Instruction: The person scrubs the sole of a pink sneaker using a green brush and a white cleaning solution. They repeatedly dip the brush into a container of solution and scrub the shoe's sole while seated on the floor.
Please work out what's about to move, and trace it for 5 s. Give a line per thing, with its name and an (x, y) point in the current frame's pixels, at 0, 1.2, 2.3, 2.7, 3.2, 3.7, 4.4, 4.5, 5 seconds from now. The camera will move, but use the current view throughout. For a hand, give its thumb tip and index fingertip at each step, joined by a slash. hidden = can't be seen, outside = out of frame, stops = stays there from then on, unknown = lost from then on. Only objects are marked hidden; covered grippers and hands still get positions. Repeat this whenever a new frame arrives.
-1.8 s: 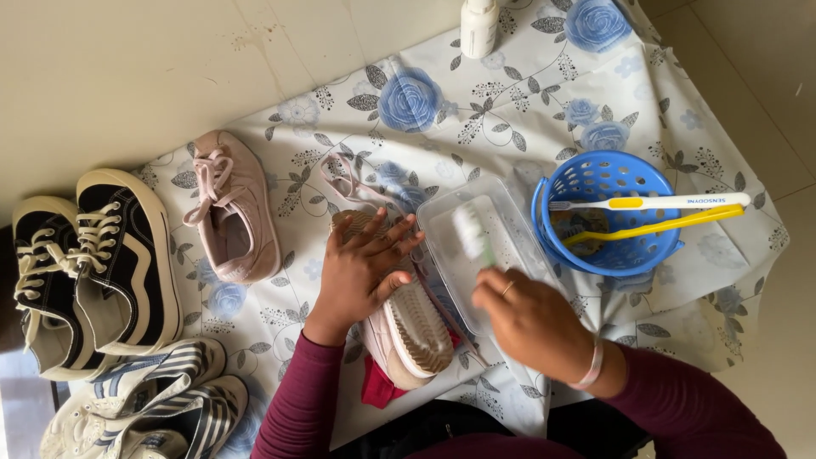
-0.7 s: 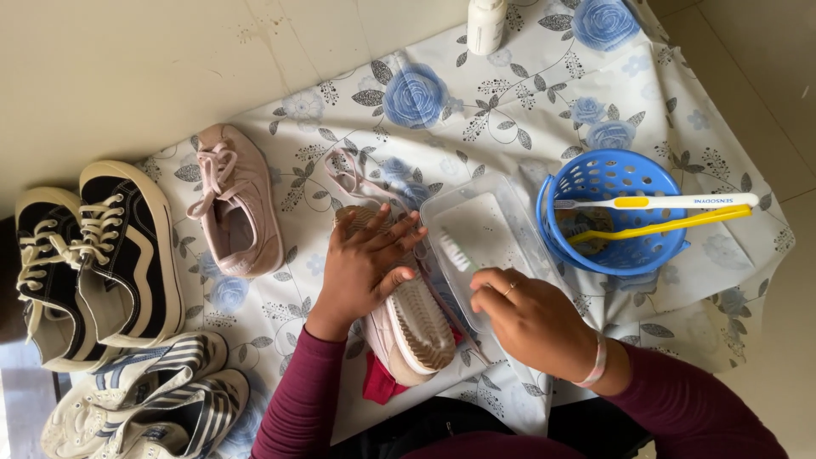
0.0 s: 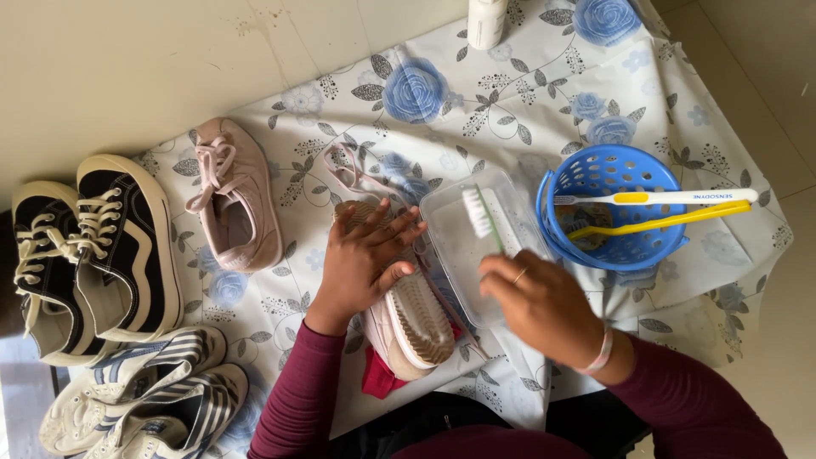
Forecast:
green scrubbing brush: (490, 229) (483, 246) (402, 322) (420, 328) (441, 324) (440, 327) (445, 329) (425, 339) (449, 344)
left hand: (417, 273)/(427, 225) (415, 268)/(419, 220) (401, 264)/(403, 226) (408, 258)/(406, 223) stops
right hand: (501, 279)/(491, 289) (543, 267)/(529, 233) (436, 305)/(398, 311) (454, 303)/(413, 316) (489, 296)/(434, 316) (493, 295)/(435, 316) (503, 304)/(439, 323) (469, 315)/(419, 331) (501, 321)/(439, 337)

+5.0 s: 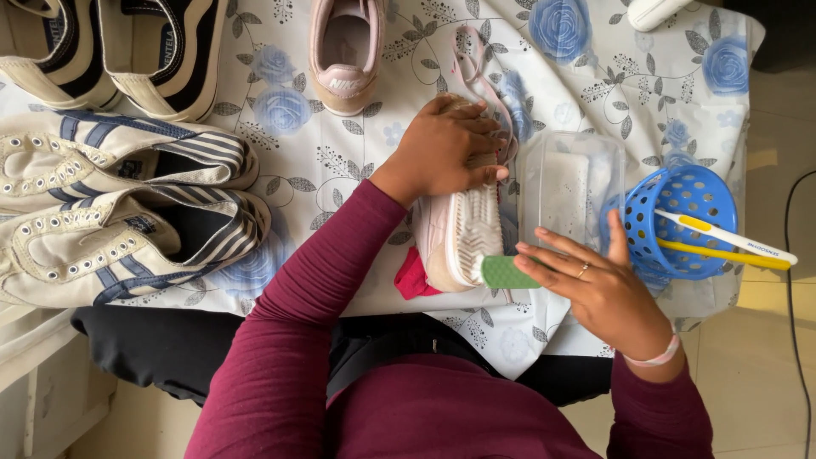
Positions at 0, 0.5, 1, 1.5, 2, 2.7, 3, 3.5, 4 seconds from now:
green scrubbing brush: (513, 273) (508, 271) (506, 270) (503, 272) (492, 271) (494, 250) (486, 231) (493, 226) (512, 186)
left hand: (506, 173)/(504, 145) (505, 174)/(501, 144) (510, 173)/(500, 150) (510, 172)/(497, 150) (511, 171)/(498, 151) (515, 167)/(498, 150) (514, 165)/(497, 148) (515, 164)/(501, 146) (495, 144)/(501, 133)
right hand: (571, 272)/(517, 262) (558, 264)/(514, 259) (545, 264)/(507, 257) (544, 266)/(504, 258) (536, 261)/(494, 255) (537, 244)/(495, 232) (525, 226)/(486, 212) (538, 232)/(496, 209) (566, 192)/(530, 179)

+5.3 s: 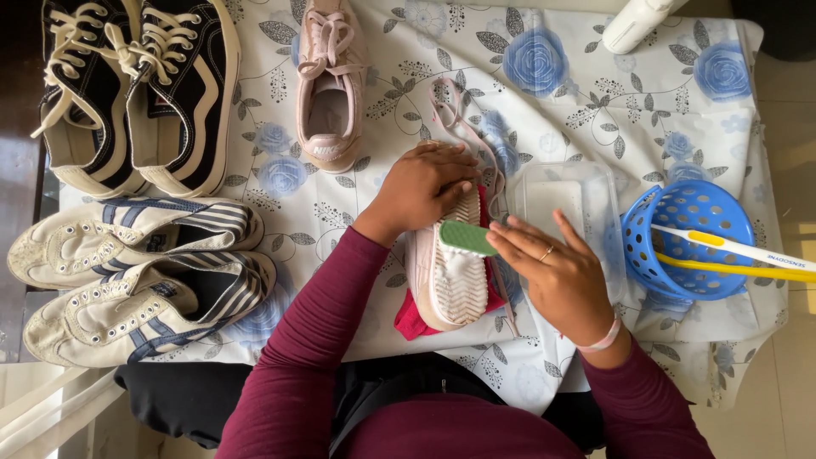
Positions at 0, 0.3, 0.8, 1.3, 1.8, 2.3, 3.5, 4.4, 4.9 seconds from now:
green scrubbing brush: (478, 240) (480, 264) (485, 263) (497, 238) (494, 240) (481, 245) (487, 253) (488, 271) (481, 252)
right hand: (520, 250)/(487, 236) (530, 270)/(494, 261) (540, 272)/(499, 259) (550, 248)/(511, 234) (550, 249)/(509, 235) (540, 254)/(495, 240) (544, 262)/(498, 248) (553, 273)/(502, 265) (534, 262)/(494, 251)

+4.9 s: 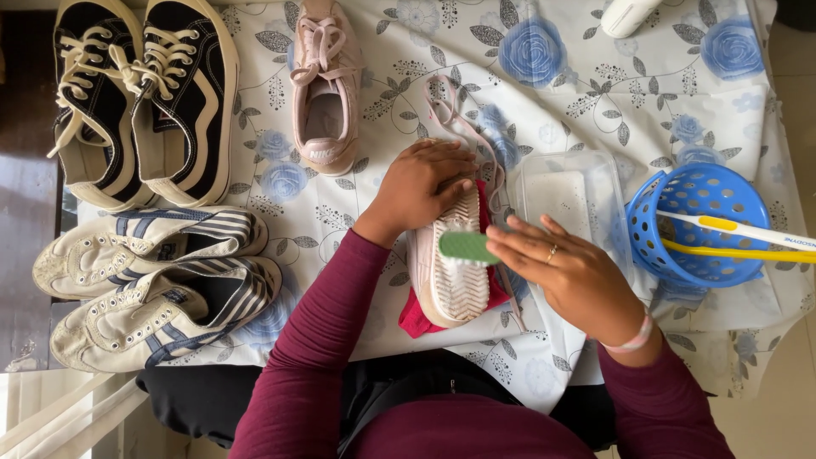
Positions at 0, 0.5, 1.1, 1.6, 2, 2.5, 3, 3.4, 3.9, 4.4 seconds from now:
green scrubbing brush: (477, 247) (472, 240) (467, 266) (471, 274) (472, 267) (479, 248) (484, 242) (483, 259) (490, 258) (491, 245)
right hand: (532, 255)/(490, 245) (525, 250)/(484, 239) (522, 263)/(479, 263) (524, 267)/(484, 270) (527, 259)/(487, 260) (538, 249)/(494, 245) (545, 245)/(499, 238) (549, 257)/(499, 255) (562, 254)/(507, 251) (562, 248)/(508, 241)

